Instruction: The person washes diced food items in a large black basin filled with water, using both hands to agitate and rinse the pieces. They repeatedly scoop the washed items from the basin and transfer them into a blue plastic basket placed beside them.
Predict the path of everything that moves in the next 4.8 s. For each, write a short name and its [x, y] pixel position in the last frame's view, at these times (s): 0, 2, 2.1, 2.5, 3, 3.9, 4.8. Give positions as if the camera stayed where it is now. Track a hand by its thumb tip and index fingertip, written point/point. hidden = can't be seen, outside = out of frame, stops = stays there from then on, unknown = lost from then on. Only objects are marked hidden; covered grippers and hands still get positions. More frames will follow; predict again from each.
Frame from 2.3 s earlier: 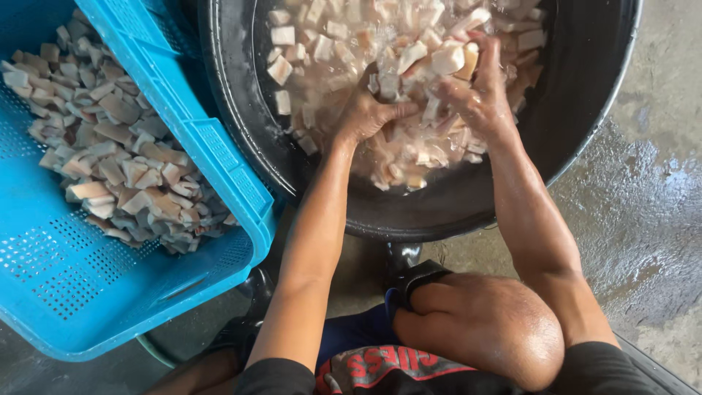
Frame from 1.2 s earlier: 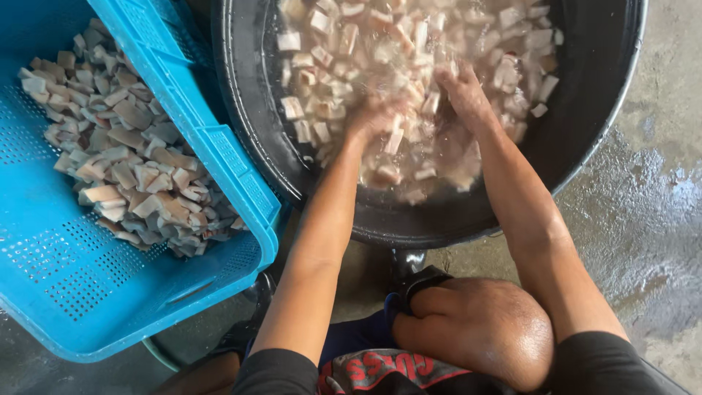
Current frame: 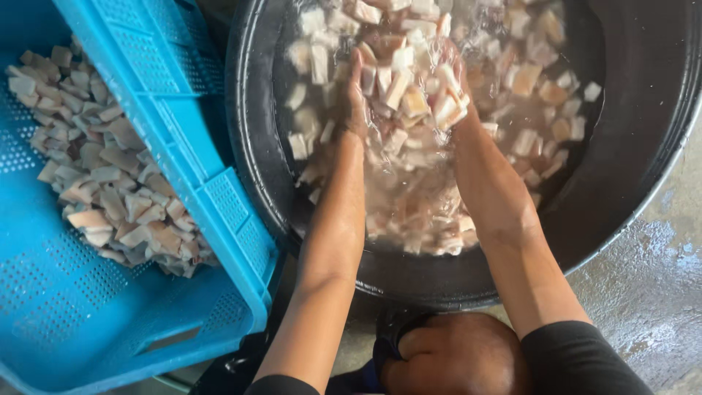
bunch of diced food pieces: [408, 82] [130, 185] stops
handful of diced food pieces: hidden hidden hidden [441, 161] [466, 143] [316, 167] hidden
left hand: [356, 57]/[359, 48] [72, 195]/[25, 192] [206, 192]/[162, 176] [428, 193]/[428, 160] [459, 175]/[438, 134] [321, 218]/[278, 140] [146, 172]/[105, 145]

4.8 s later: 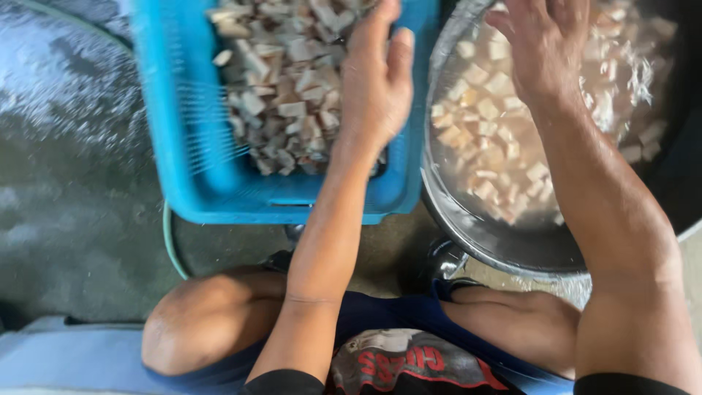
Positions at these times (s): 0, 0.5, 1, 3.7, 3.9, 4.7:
right hand: [502, 5]/outside [668, 104]/[680, 86] [589, 103]/[586, 99] unknown

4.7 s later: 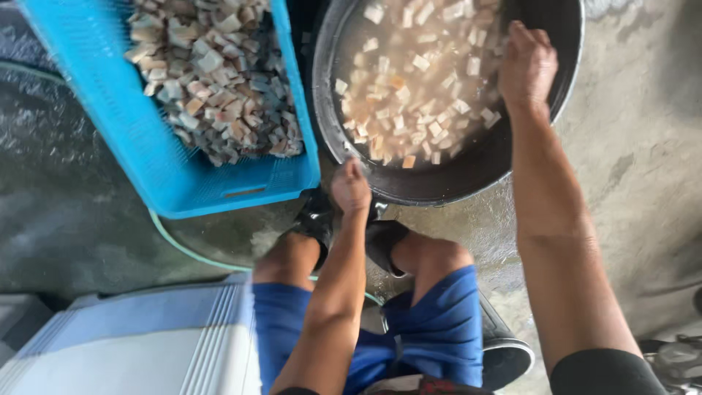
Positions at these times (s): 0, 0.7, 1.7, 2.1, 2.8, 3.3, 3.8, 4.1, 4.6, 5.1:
large black basin: [448, 77] [437, 75] [489, 101] [508, 137] [525, 80] [487, 32] [364, 9] [399, 6] [457, 38] [513, 78]
left hand: [355, 159]/[356, 156] [361, 191]/[363, 198] [355, 252]/[369, 257] [329, 241]/[343, 252] [312, 231]/[309, 222] [307, 211]/[307, 205] [277, 223]/[270, 198] [298, 217]/[289, 194] [337, 237]/[293, 230] [392, 215]/[368, 205]
right hand: [515, 40]/[514, 20] outside outside outside unknown

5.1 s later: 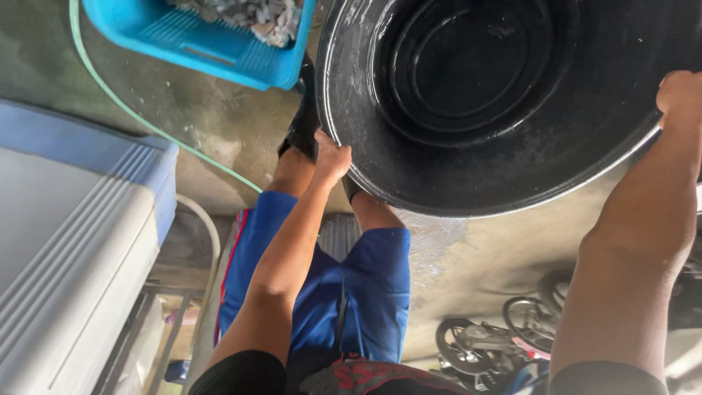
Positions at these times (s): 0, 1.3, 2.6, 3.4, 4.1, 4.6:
large black basin: [494, 71] [429, 83] stops
pale diced food piece: hidden hidden hidden [360, 10] outside outside
left hand: [343, 142]/[325, 124] [266, 53]/[261, 45] outside outside outside outside
right hand: [665, 84]/[666, 72] [317, 86]/[321, 77] [338, 13]/outside [365, 37]/[375, 36] outside outside

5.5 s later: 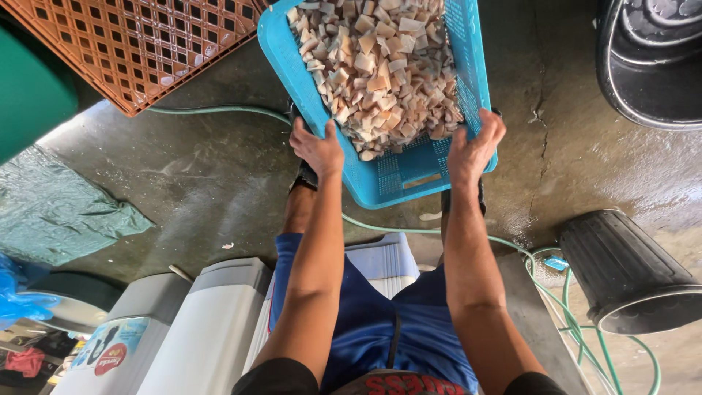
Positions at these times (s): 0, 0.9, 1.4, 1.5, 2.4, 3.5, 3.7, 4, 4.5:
blue plastic basket: [378, 82] [375, 74] [367, 68] [369, 69] [390, 104] [673, 136] outside outside outside
left hand: [333, 120]/[304, 117] [327, 103]/[296, 106] [318, 126]/[311, 129] [319, 124]/[311, 128] [332, 141]/[323, 134] [643, 58]/[635, 30] [661, 24]/outside outside outside
right hand: [466, 128]/[484, 109] [475, 122]/[500, 111] [473, 113]/[483, 118] [472, 114]/[482, 119] [484, 191]/[498, 186] outside outside outside outside

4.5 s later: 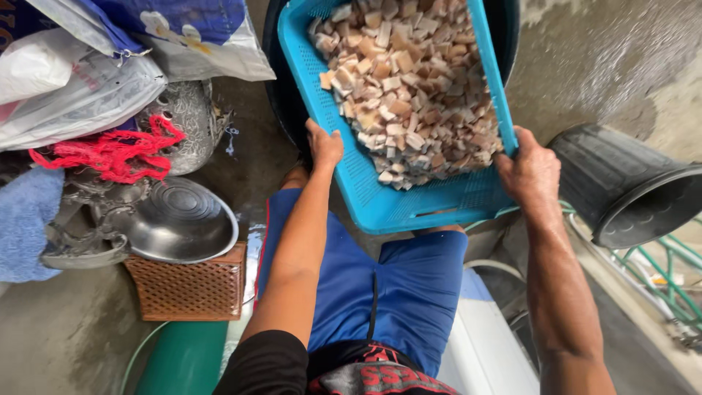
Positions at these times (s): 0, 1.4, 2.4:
blue plastic basket: [400, 104] [456, 35] [425, 61]
left hand: [336, 132]/[313, 117] [340, 124]/[335, 127] [402, 175]/[372, 180]
right hand: [497, 151]/[510, 126] [541, 92]/[569, 51] [433, 2]/outside

